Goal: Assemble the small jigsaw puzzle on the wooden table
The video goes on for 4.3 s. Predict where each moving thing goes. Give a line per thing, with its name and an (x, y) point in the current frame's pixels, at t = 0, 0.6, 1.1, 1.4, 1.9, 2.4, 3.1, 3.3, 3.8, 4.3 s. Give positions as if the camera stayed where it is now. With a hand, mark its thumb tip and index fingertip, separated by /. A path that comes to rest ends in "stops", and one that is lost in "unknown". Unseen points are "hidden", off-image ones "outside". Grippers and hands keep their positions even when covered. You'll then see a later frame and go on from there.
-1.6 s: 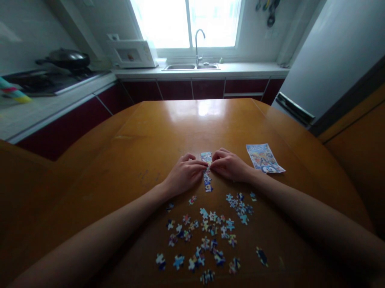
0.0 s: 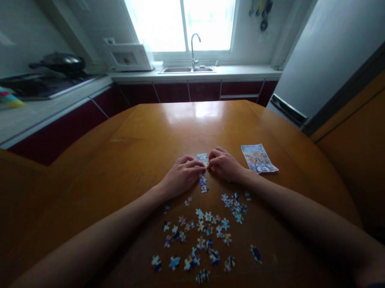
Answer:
left hand: (201, 173)/(208, 170) (199, 171)/(206, 171) (200, 172)/(208, 171) (202, 173)/(209, 170) (203, 174)/(209, 172) (203, 173)/(208, 170) (197, 166)/(202, 168) (197, 167)/(201, 168) (202, 180)/(201, 182) (183, 219)/(185, 219)
right hand: (211, 165)/(208, 171) (216, 163)/(207, 170) (214, 163)/(208, 169) (213, 163)/(208, 169) (216, 158)/(210, 161) stops

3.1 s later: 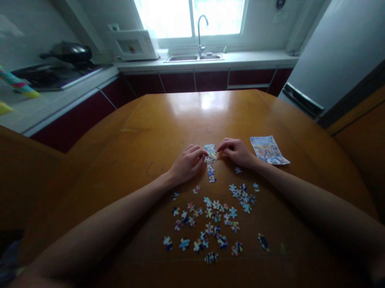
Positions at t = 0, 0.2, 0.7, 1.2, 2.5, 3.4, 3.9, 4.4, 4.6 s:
pink patterned jigsaw piece: (191, 206) (191, 206) (191, 206) hidden (210, 157) (210, 159) (213, 161) stops
left hand: (205, 156)/(209, 158) (205, 157)/(208, 158) (210, 170)/(208, 172) (191, 206)/(193, 205) (207, 157)/(204, 156) (207, 161)/(209, 159) (201, 165)/(214, 166) stops
right hand: (223, 150)/(218, 153) (223, 150)/(218, 153) (224, 150)/(218, 152) (224, 149)/(219, 152) (215, 157)/(215, 158) (216, 160)/(213, 163) (217, 163)/(217, 167) stops

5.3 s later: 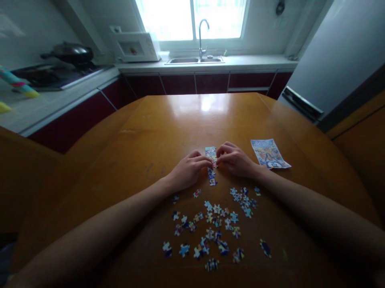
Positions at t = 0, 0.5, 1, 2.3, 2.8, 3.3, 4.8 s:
left hand: (202, 165)/(215, 168) (200, 167)/(217, 168) (200, 166)/(215, 165) (199, 165)/(213, 163) (199, 166)/(211, 168) (204, 166)/(210, 169) (249, 285)/(245, 252)
right hand: (221, 161)/(217, 168) (220, 162)/(217, 169) (225, 155)/(220, 160) (227, 149)/(222, 156) (227, 151)/(222, 158) (228, 150)/(221, 153) (226, 151)/(221, 154)

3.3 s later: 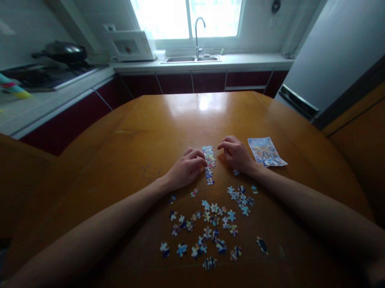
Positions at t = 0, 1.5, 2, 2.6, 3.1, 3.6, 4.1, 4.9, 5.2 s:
orange and purple jigsaw piece: (236, 253) hidden (237, 258) (214, 162) (208, 161) (210, 162) (211, 166) stops
left hand: (202, 165)/(208, 169) (246, 282)/(243, 250) (235, 266)/(235, 260) (213, 163)/(213, 163) (208, 162)/(205, 159) (210, 163)/(209, 159) (203, 166)/(211, 172) (201, 167)/(211, 173) (204, 168)/(215, 171)
right hand: (225, 149)/(218, 152) (223, 150)/(218, 153) (223, 150)/(218, 152) (221, 149)/(216, 150) (211, 166)/(210, 168) (213, 163)/(213, 166) (218, 168)/(216, 172) (219, 167)/(214, 172) (225, 156)/(218, 162)

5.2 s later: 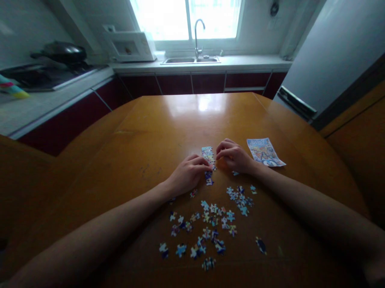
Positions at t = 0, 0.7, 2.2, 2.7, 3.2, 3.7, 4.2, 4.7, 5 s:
dark blue jigsaw piece: (241, 190) (241, 190) (241, 190) (241, 190) (241, 190) (240, 189) (227, 168) (214, 171) (214, 171)
left hand: (204, 169)/(215, 172) (201, 167)/(213, 171) (200, 165)/(207, 169) (200, 164)/(206, 169) (201, 165)/(206, 170) (200, 165)/(205, 170) (201, 165)/(207, 171) (204, 170)/(211, 177) (203, 170)/(211, 175)
right hand: (224, 156)/(218, 163) (220, 164)/(215, 172) (222, 158)/(216, 162) (218, 158)/(212, 162) (235, 169)/(231, 171) (244, 187)/(239, 192) (228, 170)/(225, 169) (216, 172)/(212, 171) (217, 171)/(213, 171)

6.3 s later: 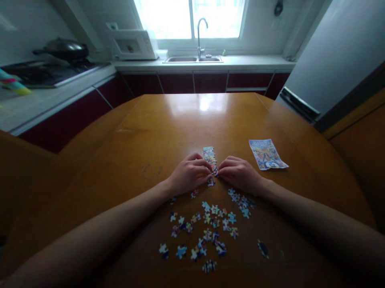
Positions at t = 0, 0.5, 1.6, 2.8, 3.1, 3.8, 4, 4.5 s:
left hand: (212, 176)/(214, 178) (213, 176)/(212, 179) (202, 170)/(216, 176) (202, 168)/(215, 173) (204, 169)/(216, 175) (204, 169)/(216, 174) (203, 169)/(216, 174) (200, 166)/(204, 174)
right hand: (221, 175)/(218, 180) (218, 175)/(215, 180) (220, 173)/(216, 179) (223, 167)/(219, 173) (220, 170)/(216, 177) (220, 170)/(215, 176) (220, 170)/(215, 176) (231, 160)/(222, 166)

